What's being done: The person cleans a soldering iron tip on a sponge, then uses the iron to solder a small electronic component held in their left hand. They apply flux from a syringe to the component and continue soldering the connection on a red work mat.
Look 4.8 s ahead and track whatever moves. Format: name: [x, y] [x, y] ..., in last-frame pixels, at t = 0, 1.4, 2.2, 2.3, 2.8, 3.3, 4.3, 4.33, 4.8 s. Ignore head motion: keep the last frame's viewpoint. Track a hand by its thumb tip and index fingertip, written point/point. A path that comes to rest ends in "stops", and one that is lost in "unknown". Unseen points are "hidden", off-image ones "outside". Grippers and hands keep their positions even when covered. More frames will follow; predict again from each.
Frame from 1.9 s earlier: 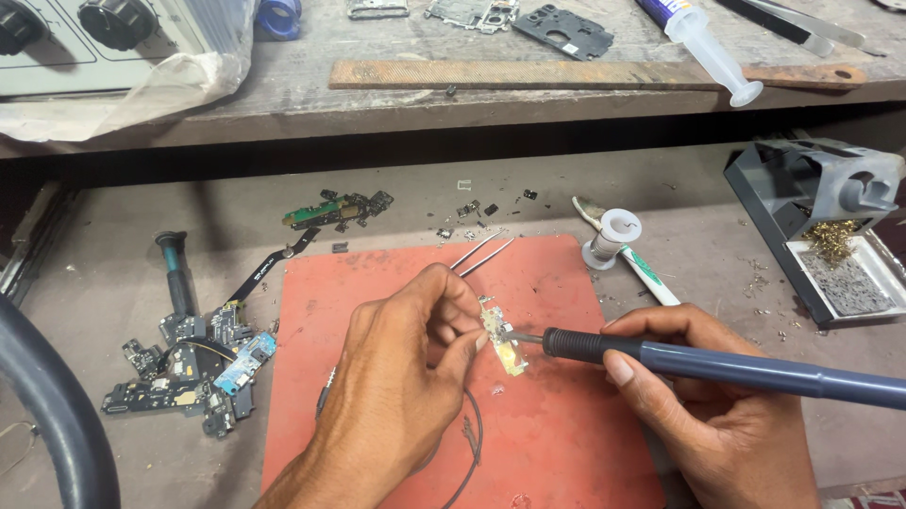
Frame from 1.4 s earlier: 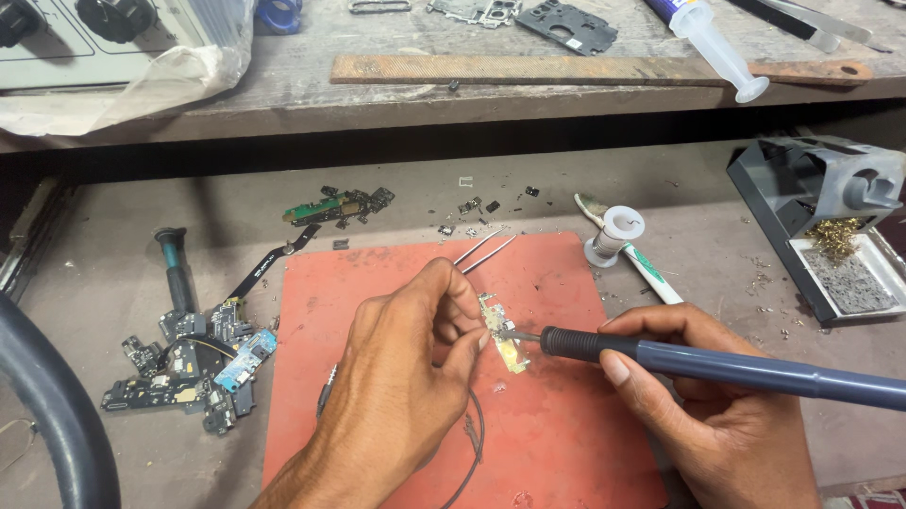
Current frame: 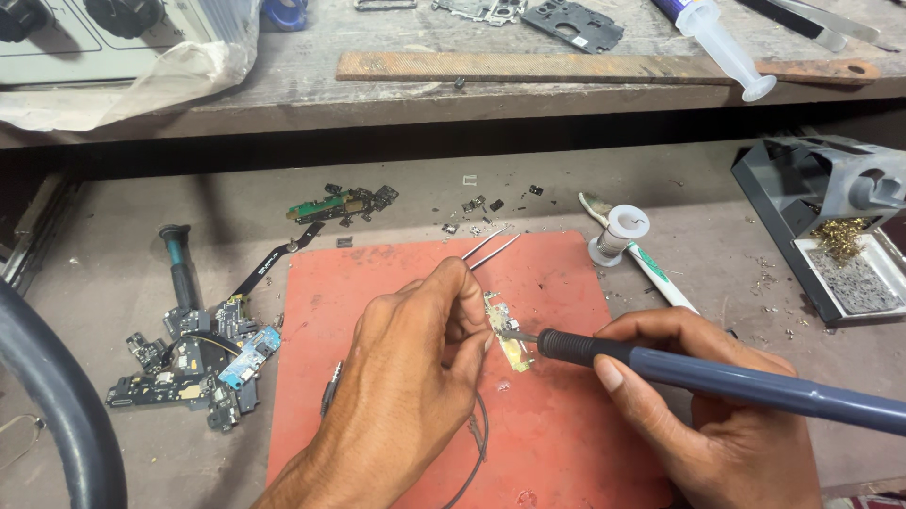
blue-grey soldering iron: [715, 379] [693, 419] [681, 431] [680, 431] [651, 452] [623, 475] [648, 471] [649, 471] [657, 463]
right hand: [607, 369]/[610, 346] [598, 391]/[610, 357] [597, 400]/[602, 362] [596, 404]/[600, 362] [615, 418]/[600, 382] [585, 442]/[577, 414] [607, 447]/[593, 420] [606, 448]/[593, 420] [619, 428]/[596, 403]

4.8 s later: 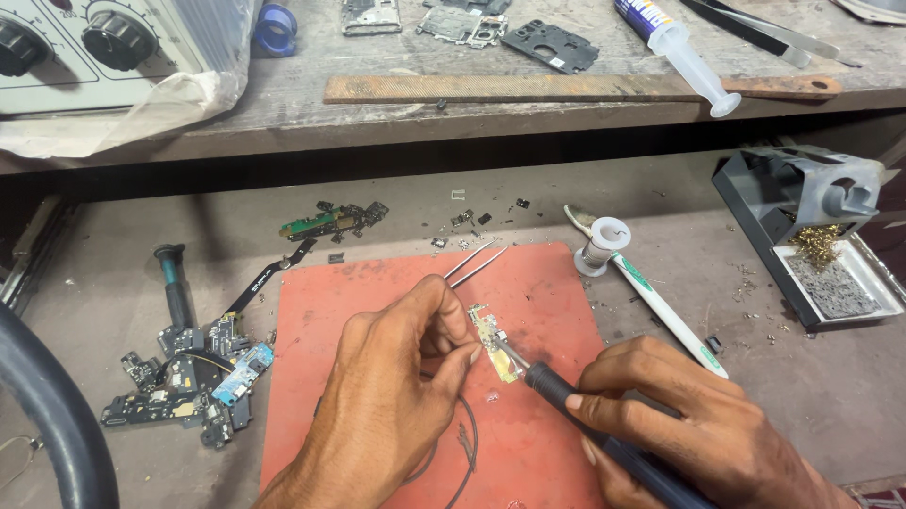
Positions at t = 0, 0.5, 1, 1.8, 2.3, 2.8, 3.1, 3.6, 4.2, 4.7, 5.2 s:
blue-grey soldering iron: [637, 462] [630, 468] [625, 480] [667, 434] [760, 366] [730, 369] [718, 373] [706, 374] [671, 395] [696, 385] [703, 377]
tiny round electronic component with wire leads: hidden hidden hidden hidden [519, 342] [571, 365] [569, 368] [568, 361] [564, 372] [578, 381] [575, 381]
left hand: [470, 350]/[462, 332] [470, 350]/[459, 340] [471, 348]/[460, 337] [471, 346]/[474, 315] [506, 352]/[517, 339] [554, 377]/[553, 366] [559, 383]/[558, 368] [558, 374]/[562, 383] [556, 387]/[563, 393] [568, 394]/[578, 393] [559, 390]/[577, 387]
right hand: [602, 430]/[577, 405] [595, 444]/[574, 415] [582, 464]/[577, 432] [619, 411]/[612, 360] [698, 331]/[652, 320] [610, 378]/[610, 317] [599, 384]/[603, 324] [599, 371]/[603, 321] [584, 388]/[591, 331] [602, 396]/[599, 325] [599, 384]/[597, 324]

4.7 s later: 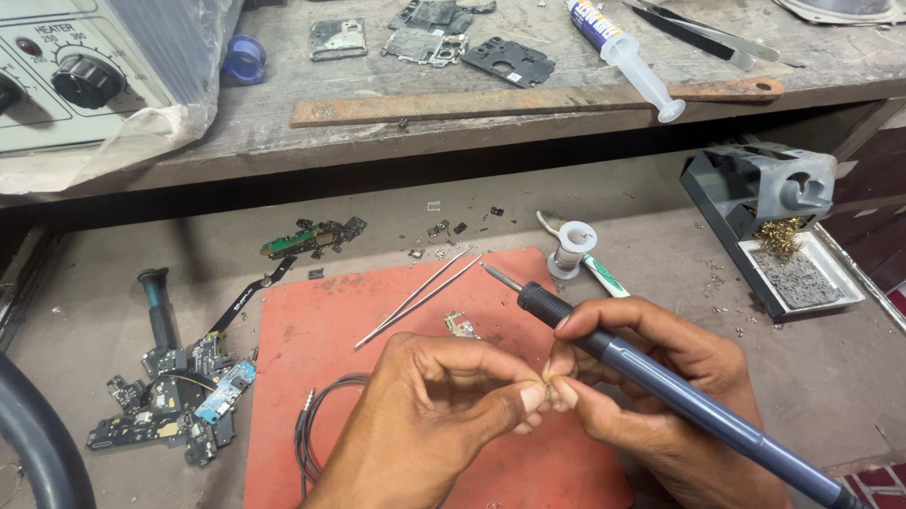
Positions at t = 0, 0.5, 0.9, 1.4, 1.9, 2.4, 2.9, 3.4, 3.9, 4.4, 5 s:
tiny round electronic component with wire leads: [546, 383] [545, 383] [537, 384] [549, 384] [541, 371] [537, 371] stops
left hand: [536, 396]/[546, 395] [526, 392]/[545, 389] [530, 402]/[540, 400] [533, 394]/[544, 396] [520, 374]/[541, 369] [518, 375]/[532, 371] [518, 378]/[535, 369] [522, 382]/[534, 382] [513, 375]/[535, 378] [517, 382]/[532, 379] [520, 381]/[534, 389]
right hand: [571, 396]/[566, 328] [569, 384]/[566, 326] [556, 396]/[555, 348] [575, 392]/[576, 330] [578, 364]/[572, 316] [560, 384]/[566, 322] [563, 383]/[567, 323] [559, 381]/[563, 321] [566, 382]/[566, 317] [568, 372]/[569, 315] [558, 384]/[562, 321]

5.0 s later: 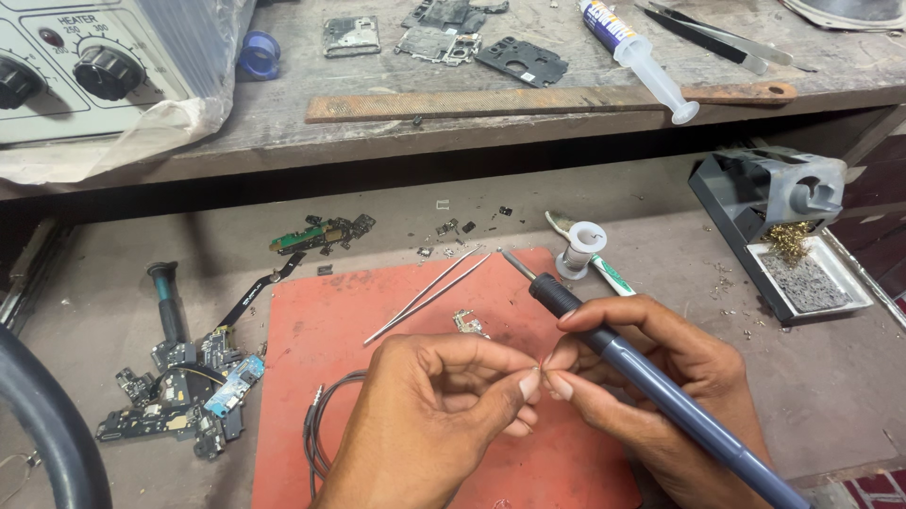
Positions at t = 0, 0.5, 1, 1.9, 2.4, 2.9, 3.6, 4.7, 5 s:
blue-grey soldering iron: [653, 383] [634, 393] [641, 388] [661, 378] [638, 389] [678, 379] [673, 377] [667, 380] [687, 364]
tiny round electronic component with wire leads: [541, 370] [541, 372] [552, 377] [547, 371] [548, 367] [553, 365] [552, 370] [558, 382] [552, 368]
left hand: [528, 381]/[541, 390] [532, 389]/[535, 393] [551, 400]/[545, 391] [537, 385]/[543, 380] [546, 388]/[539, 386] [533, 369]/[547, 368] [534, 381]/[541, 381] [551, 412]/[551, 395] [543, 386]/[551, 380]
right hand: [565, 385]/[570, 322] [559, 392]/[562, 331] [560, 394]/[563, 334] [579, 390]/[580, 321] [556, 385]/[568, 330] [587, 372]/[589, 313] [586, 374]/[587, 312] [567, 395]/[560, 315] [587, 385]/[581, 306]

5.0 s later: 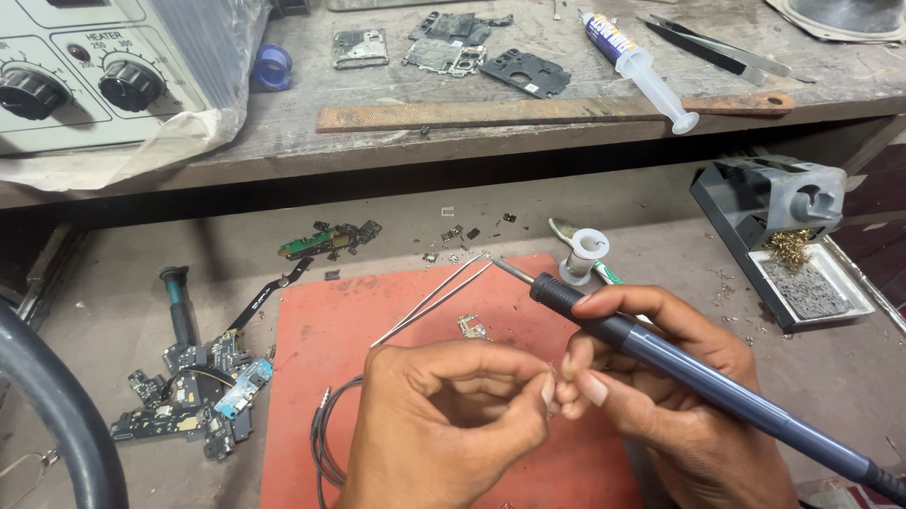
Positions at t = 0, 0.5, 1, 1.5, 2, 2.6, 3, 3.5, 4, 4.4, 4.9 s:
blue-grey soldering iron: [687, 369] [686, 369] [684, 371] [682, 370] [679, 376] [680, 377] [680, 381] [824, 326] [761, 291] stops
tiny round electronic component with wire leads: [553, 372] [562, 386] [559, 385] [548, 374] [554, 376] [551, 368] [555, 368] [558, 325] [557, 314] hidden hidden
left hand: [544, 390]/[552, 384] [543, 391]/[561, 390] [541, 390]/[567, 398] [521, 375]/[555, 393] [528, 381]/[557, 390] [527, 381]/[543, 374] [539, 383]/[548, 373] [548, 340]/[550, 340] [548, 323]/[554, 319] [492, 305]/[497, 304] [450, 307]/[447, 310]
right hand: [588, 389]/[582, 311] [591, 379]/[590, 314] [587, 378]/[587, 316] [591, 369]/[585, 307] [588, 376]/[586, 310] [585, 373]/[585, 306] [582, 368]/[585, 312] [724, 272]/[697, 248] [650, 272]/[647, 237] [646, 265]/[638, 233] [648, 259]/[640, 227]

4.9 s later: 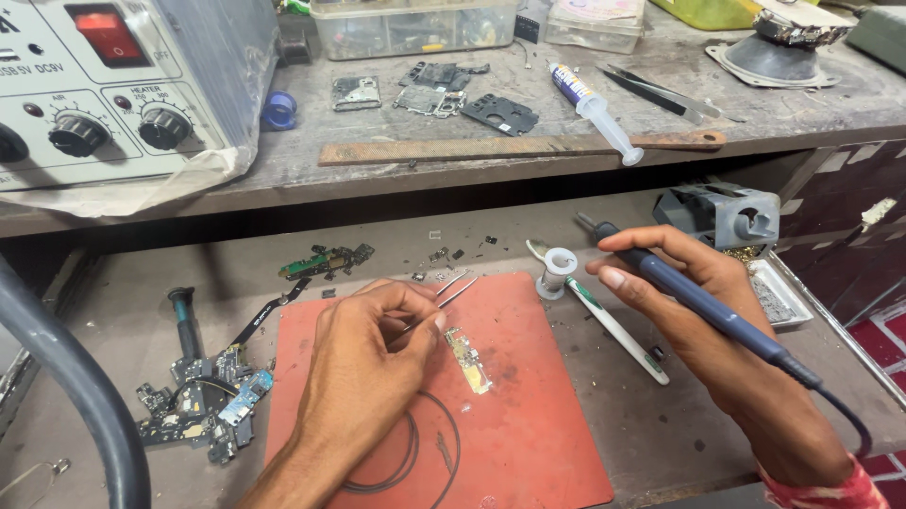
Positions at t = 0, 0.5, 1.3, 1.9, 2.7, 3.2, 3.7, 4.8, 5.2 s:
blue-grey soldering iron: [697, 298] [766, 306] [691, 308] [707, 326] [707, 326] [707, 326] [707, 326] [707, 326] hidden
flux syringe with blue label: [593, 110] [593, 110] [593, 110] [593, 110] [593, 107] [589, 108] [581, 99] [618, 153] [628, 222]
left hand: [436, 322]/[434, 324] [441, 327]/[441, 324] [491, 318]/[490, 330] [484, 321]/[483, 328] [497, 313]/[496, 322] [498, 295]/[502, 305] [497, 284]/[506, 290] [486, 283]/[489, 294] [470, 284]/[476, 293]
right hand: [611, 276]/[605, 249] [759, 273]/[743, 278] [705, 299]/[652, 272] [711, 223]/[688, 224] [640, 148]/[670, 145] [618, 137]/[628, 80] [580, 111]/[582, 66] [678, 145]/[630, 121] [694, 227]/[638, 186]

